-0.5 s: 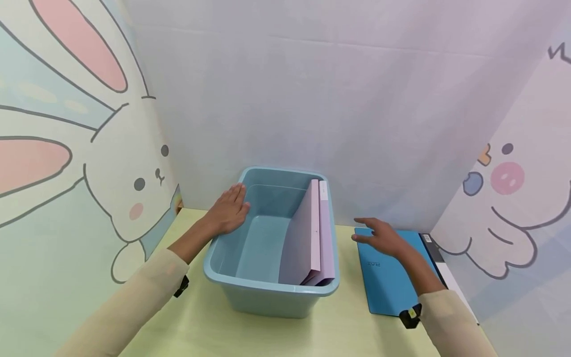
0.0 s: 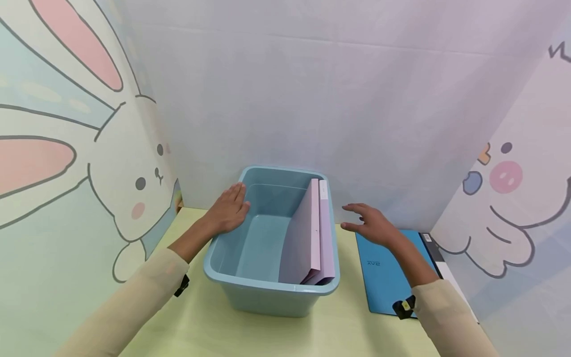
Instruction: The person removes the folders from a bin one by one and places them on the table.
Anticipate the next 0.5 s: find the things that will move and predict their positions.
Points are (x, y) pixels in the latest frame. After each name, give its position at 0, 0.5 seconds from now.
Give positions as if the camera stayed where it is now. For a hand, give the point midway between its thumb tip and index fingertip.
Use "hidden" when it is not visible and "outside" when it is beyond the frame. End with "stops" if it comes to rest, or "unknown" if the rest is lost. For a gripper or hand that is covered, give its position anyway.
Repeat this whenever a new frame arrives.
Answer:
right hand: (344, 218) (336, 203)

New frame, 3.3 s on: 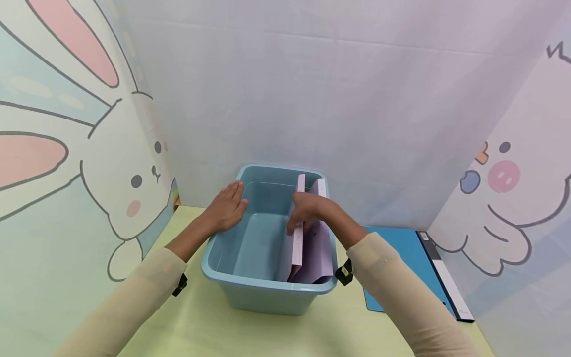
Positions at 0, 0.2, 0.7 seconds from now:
right hand: (289, 221) (288, 218) (296, 203)

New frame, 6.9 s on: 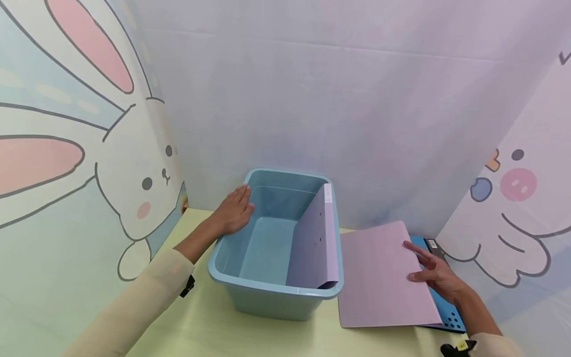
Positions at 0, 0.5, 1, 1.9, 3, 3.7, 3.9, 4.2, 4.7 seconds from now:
right hand: (410, 260) (417, 267) (424, 271) (425, 275) (425, 276) (412, 260) (407, 256) (400, 250) (386, 241)

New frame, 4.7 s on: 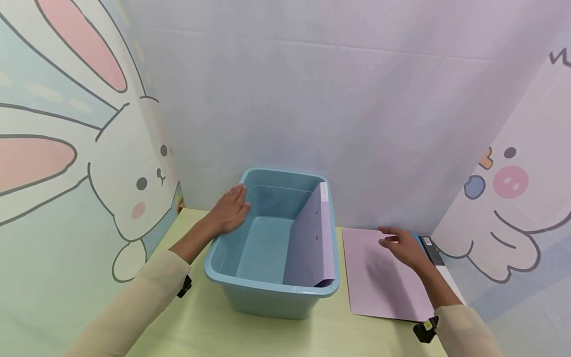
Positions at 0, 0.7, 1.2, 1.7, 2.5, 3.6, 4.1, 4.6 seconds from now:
purple folder: (310, 242) (310, 242) (310, 242) (310, 242) (303, 239) (299, 237) (302, 237) (306, 235)
right hand: (382, 239) (359, 226) (345, 217) (331, 215) (318, 209) (296, 214) (302, 216) (309, 212)

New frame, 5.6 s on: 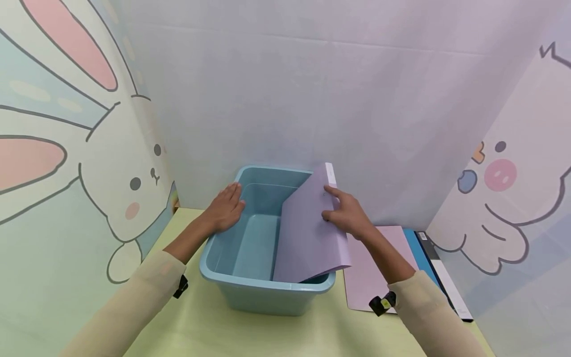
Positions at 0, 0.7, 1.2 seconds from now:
purple folder: (310, 229) (318, 226) (330, 225)
right hand: (326, 201) (345, 197) (361, 198)

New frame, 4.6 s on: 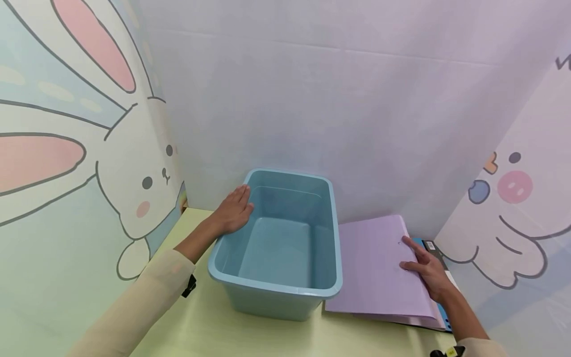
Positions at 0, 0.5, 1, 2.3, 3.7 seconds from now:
right hand: (406, 252) (405, 260) (405, 268) (407, 274) (405, 275)

